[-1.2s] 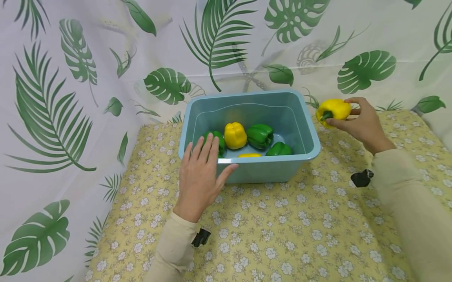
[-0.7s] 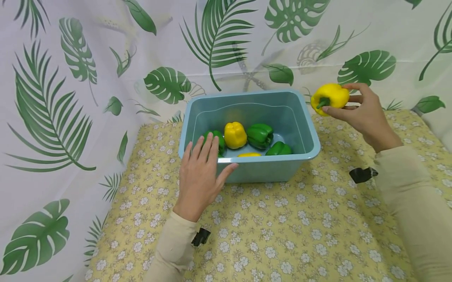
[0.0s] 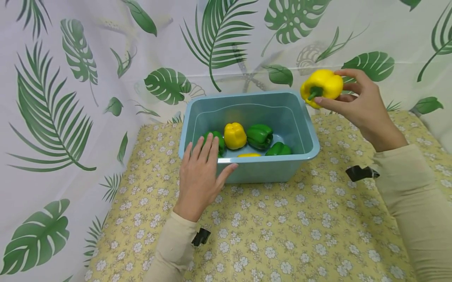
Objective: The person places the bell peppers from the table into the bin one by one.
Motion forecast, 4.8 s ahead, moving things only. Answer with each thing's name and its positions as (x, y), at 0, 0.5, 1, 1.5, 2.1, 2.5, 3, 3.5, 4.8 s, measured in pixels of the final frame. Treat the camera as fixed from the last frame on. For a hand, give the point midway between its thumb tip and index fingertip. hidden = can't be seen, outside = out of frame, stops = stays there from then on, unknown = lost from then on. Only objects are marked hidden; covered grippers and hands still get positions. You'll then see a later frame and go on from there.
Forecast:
yellow bell pepper: (322, 88) (313, 88) (305, 92) (298, 95) (290, 102) (287, 106) (282, 111) (288, 148) (288, 148)
right hand: (324, 94) (317, 94) (309, 97) (303, 100) (295, 105) (292, 107) (292, 107) (300, 100) (309, 113)

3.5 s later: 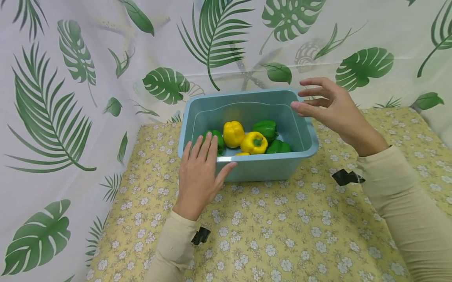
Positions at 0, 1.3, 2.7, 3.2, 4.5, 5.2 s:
light blue plastic bin: (249, 135) (249, 135) (279, 134) (285, 135) (281, 135) (281, 135)
left hand: (233, 149) (189, 128) (222, 129) (227, 128) (251, 138) unknown
right hand: (298, 98) (308, 111) (337, 118) (343, 120) (327, 127) (327, 128)

